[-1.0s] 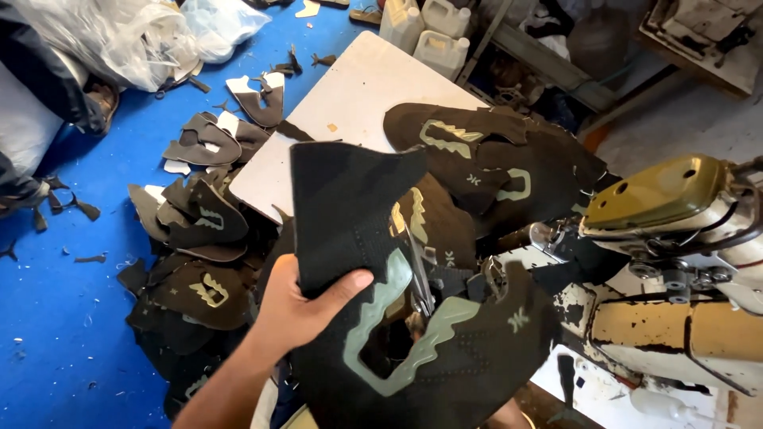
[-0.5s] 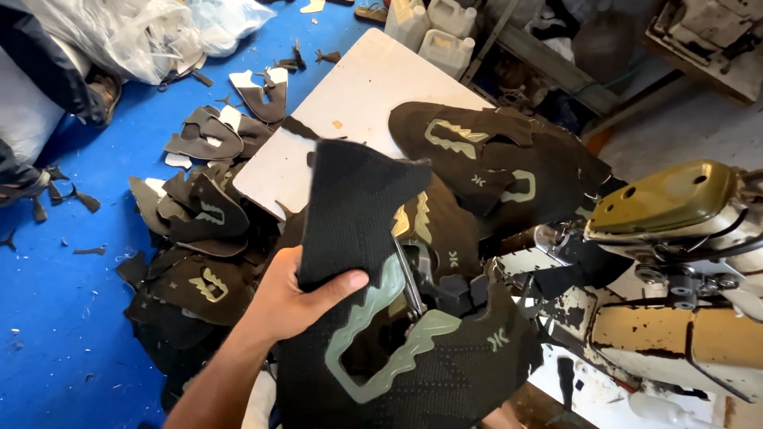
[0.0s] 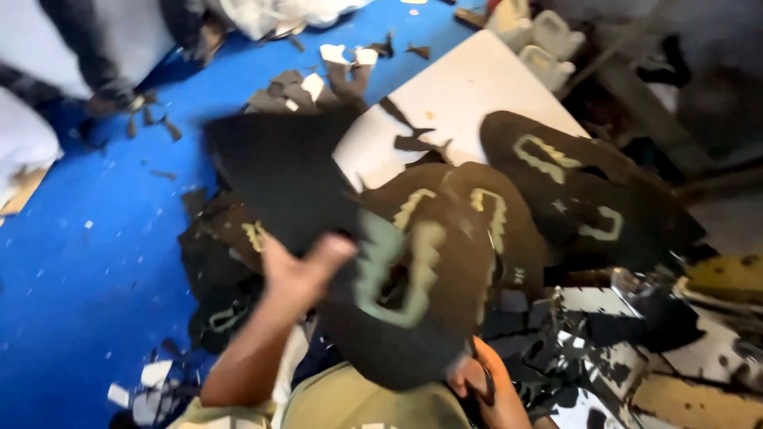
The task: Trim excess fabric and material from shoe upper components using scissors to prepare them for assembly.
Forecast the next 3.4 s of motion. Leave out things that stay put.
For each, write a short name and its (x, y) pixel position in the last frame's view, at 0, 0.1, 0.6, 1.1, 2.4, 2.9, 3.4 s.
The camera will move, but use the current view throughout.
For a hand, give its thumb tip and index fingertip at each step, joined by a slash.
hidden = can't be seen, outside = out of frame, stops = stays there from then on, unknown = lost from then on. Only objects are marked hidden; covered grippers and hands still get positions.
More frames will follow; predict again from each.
black shoe upper with green trim: (376, 262) (253, 212) (258, 192) stops
metal scissors: (468, 315) (467, 318) (483, 319) (562, 352) hidden hidden (541, 297)
black shoe upper with green trim: (548, 161) (548, 161) (548, 161) (548, 161) (610, 87) (542, 222) (470, 232)
left hand: (339, 237)/(318, 208) (187, 180)/(161, 150) (287, 209)/(268, 199) (483, 242)/(457, 182) (556, 100)/(553, 75) (468, 178)/(471, 153) (449, 279)/(455, 261)

